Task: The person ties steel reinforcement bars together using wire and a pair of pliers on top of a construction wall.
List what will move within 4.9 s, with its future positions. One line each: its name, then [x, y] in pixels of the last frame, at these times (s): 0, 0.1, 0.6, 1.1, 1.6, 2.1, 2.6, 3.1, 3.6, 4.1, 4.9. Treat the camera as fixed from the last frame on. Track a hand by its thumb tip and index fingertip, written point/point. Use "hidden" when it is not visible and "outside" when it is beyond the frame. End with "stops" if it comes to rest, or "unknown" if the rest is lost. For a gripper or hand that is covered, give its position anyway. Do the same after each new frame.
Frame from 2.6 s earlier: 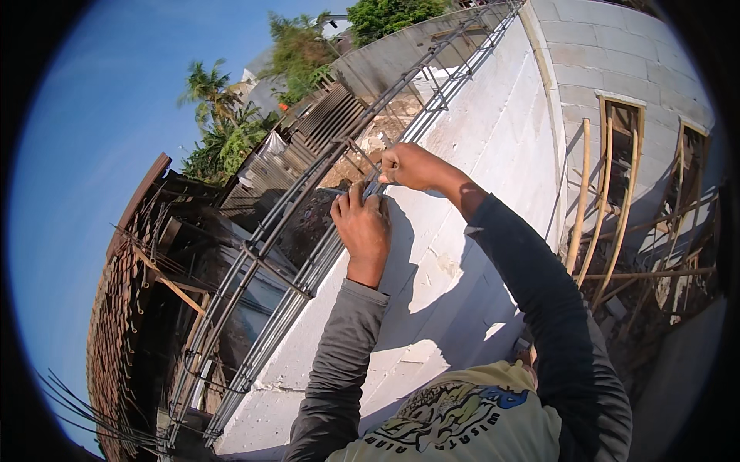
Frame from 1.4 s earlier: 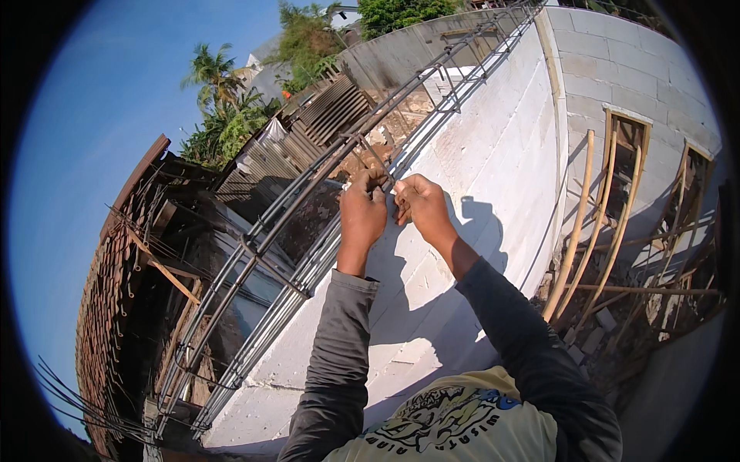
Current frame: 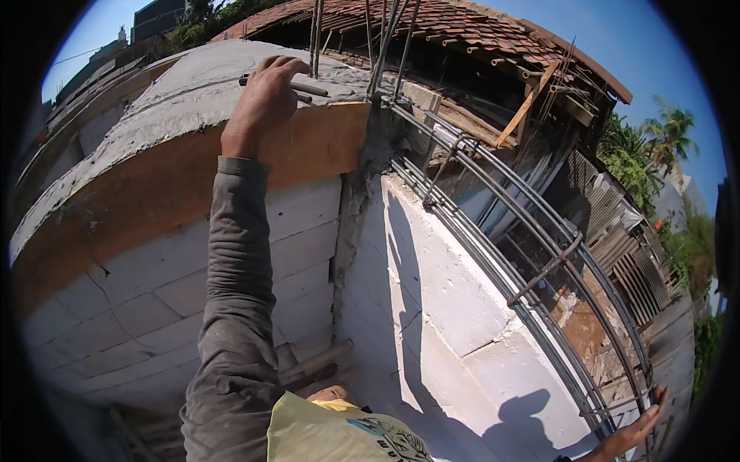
steel pincer pliers with red-banded handles: [281, 87] [286, 86] [285, 87] [373, 179] [527, 384] outside outside outside outside outside outside
left hand: [292, 88]/[303, 69] [299, 99]/[310, 80] [303, 103]/[303, 94] [370, 246]/[356, 230] [418, 371]/[436, 382] outside outside outside outside outside outside
right hand: [654, 408]/[665, 394] [655, 407]/[666, 396] [651, 406]/[662, 396] [525, 367]/[494, 336] [512, 393]/[498, 376] outside outside outside outside outside outside

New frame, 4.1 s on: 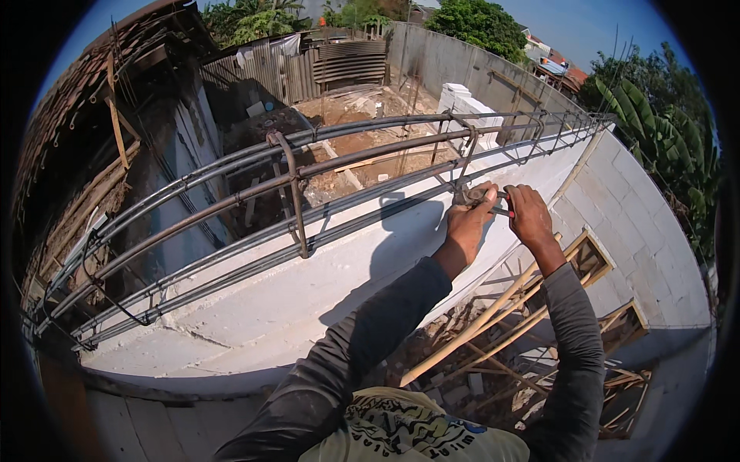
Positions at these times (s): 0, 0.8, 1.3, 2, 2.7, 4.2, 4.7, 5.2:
steel pincer pliers with red-banded handles: [483, 201] [483, 227] [488, 226] [494, 196] [482, 230] [495, 206] [484, 241] [496, 222]
left hand: [493, 192]/[492, 185] [491, 195]/[489, 209] [495, 199]/[492, 209] [492, 184]/[498, 194] [495, 220]/[491, 224] [499, 193]/[499, 209] [499, 209]/[496, 222] [499, 189]/[500, 203]
right hand: [510, 203]/[509, 191] [487, 265]/[500, 236] [498, 265]/[512, 233] [521, 200]/[517, 178] [477, 248]/[481, 265] [514, 222]/[513, 207] [480, 255]/[472, 263] [510, 261]/[530, 227]

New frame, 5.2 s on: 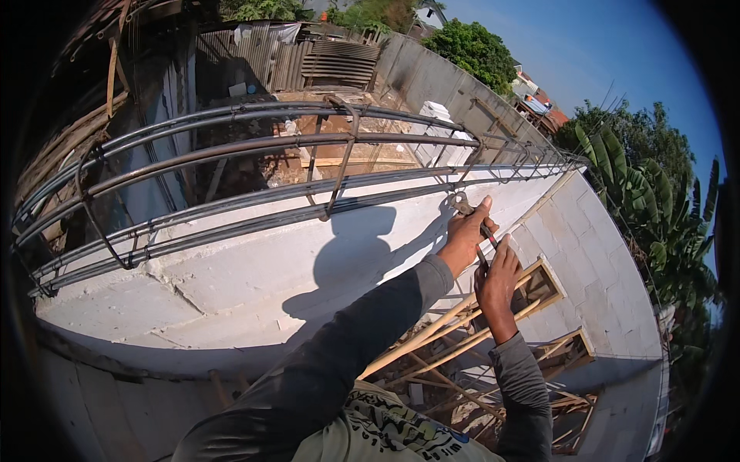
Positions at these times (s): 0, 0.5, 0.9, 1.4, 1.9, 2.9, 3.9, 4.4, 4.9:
steel pincer pliers with red-banded handles: [478, 228] [470, 239] [473, 226] [472, 235] [464, 242] [328, 318] [580, 135] [514, 164] [516, 168]
short piece of thin tie wire: [454, 193] [457, 198] [445, 190] [451, 192] [445, 193] [309, 297] [229, 321] [243, 322] [286, 309]
left hand: [487, 198]/[484, 211] [484, 214]/[486, 225] [470, 197]/[475, 214] [474, 211]/[475, 225] [472, 209]/[468, 225] [317, 308]/[311, 295] [227, 329]/[227, 325] [243, 331]/[241, 326] [285, 317]/[282, 313]
right hand: [484, 265]/[506, 236] [469, 264]/[466, 266] [478, 267]/[498, 241] [466, 272]/[460, 283] [454, 269]/[450, 274] [339, 347]/[337, 336] [558, 133]/[560, 126] [525, 152]/[526, 152] [508, 194]/[516, 188]

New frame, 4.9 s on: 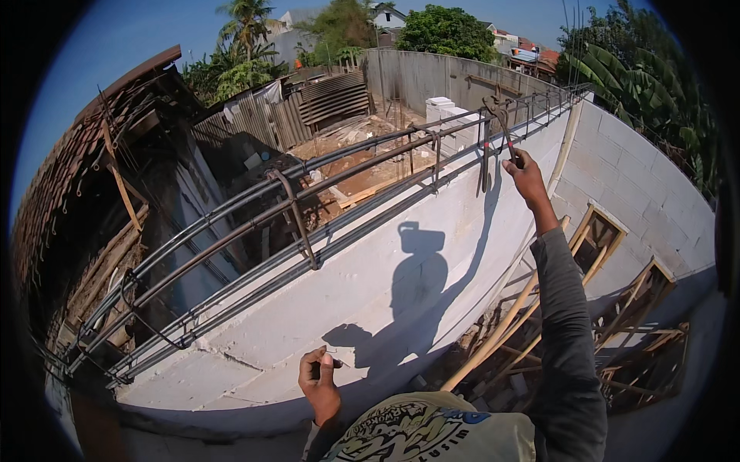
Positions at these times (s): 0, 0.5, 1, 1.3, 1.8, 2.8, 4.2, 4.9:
short piece of thin tie wire: [327, 350] [370, 331] [369, 346] [367, 352] [359, 346] [401, 280] [401, 275] [400, 284]
left hand: [327, 357]/[325, 355] [358, 334]/[357, 329] [365, 351]/[357, 339] [357, 349]/[357, 347] [349, 345]/[350, 346] [374, 302]/[370, 296] [396, 267]/[401, 268] [387, 269]/[390, 271]
right hand: [506, 162]/[512, 151] [390, 334]/[381, 328] [375, 349]/[382, 344] [376, 354]/[380, 349] [372, 349]/[367, 348] [430, 288]/[422, 284] [413, 278]/[407, 270] [413, 284]/[405, 284]

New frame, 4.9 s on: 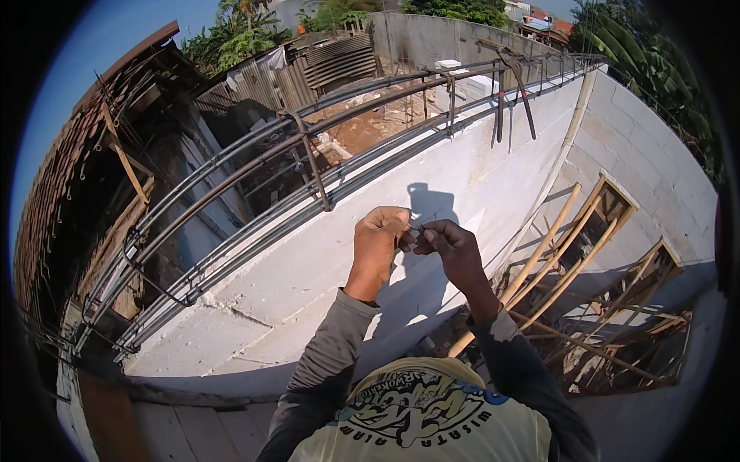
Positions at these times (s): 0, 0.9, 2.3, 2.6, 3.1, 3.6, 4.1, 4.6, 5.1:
short piece of thin tie wire: [416, 230] [422, 238] [457, 115] [439, 117] hidden hidden hidden hidden hidden
left hand: [404, 213]/[406, 216] [409, 221]/[417, 223] [423, 128]/[411, 124] [411, 117]/[404, 121] [401, 124]/[395, 123] [421, 113]/[414, 110] [400, 114]/[394, 110] [399, 118]/[394, 114] [405, 123]/[406, 117]
right hand: [430, 230]/[421, 231] [434, 243]/[421, 253] [472, 110]/[471, 109] [447, 118]/[452, 119] [442, 120]/[441, 122] [441, 119]/[437, 115] [451, 121]/[448, 119] [443, 123]/[441, 119] [450, 122]/[448, 121]

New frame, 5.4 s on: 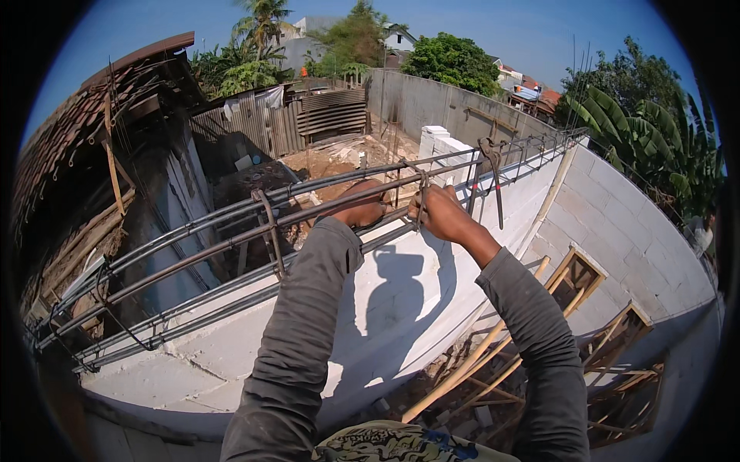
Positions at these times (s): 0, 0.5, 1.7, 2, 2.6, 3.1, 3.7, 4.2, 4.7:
steel pincer pliers with red-banded handles: [489, 176] [489, 176] [489, 176] [489, 176] [489, 176] [489, 176] [483, 174] [502, 107] [539, 243]
short piece of thin tie wire: hidden hidden [399, 213] [408, 211] [404, 207] [415, 210] [401, 212] [403, 219] [403, 209]
left hand: [389, 211]/[379, 200] [381, 205]/[377, 192] [394, 218]/[402, 209] [395, 217]/[410, 207] [399, 212]/[396, 205] [403, 210]/[395, 204] [403, 212]/[391, 203] [401, 216]/[392, 212] [400, 208]/[395, 206]
right hand: [416, 213]/[419, 211] [413, 211]/[417, 210] [406, 206]/[414, 207] [416, 209]/[423, 209] [408, 209]/[406, 205] [436, 198]/[440, 199] [491, 197]/[492, 208] [499, 136]/[499, 143] [517, 255]/[502, 242]

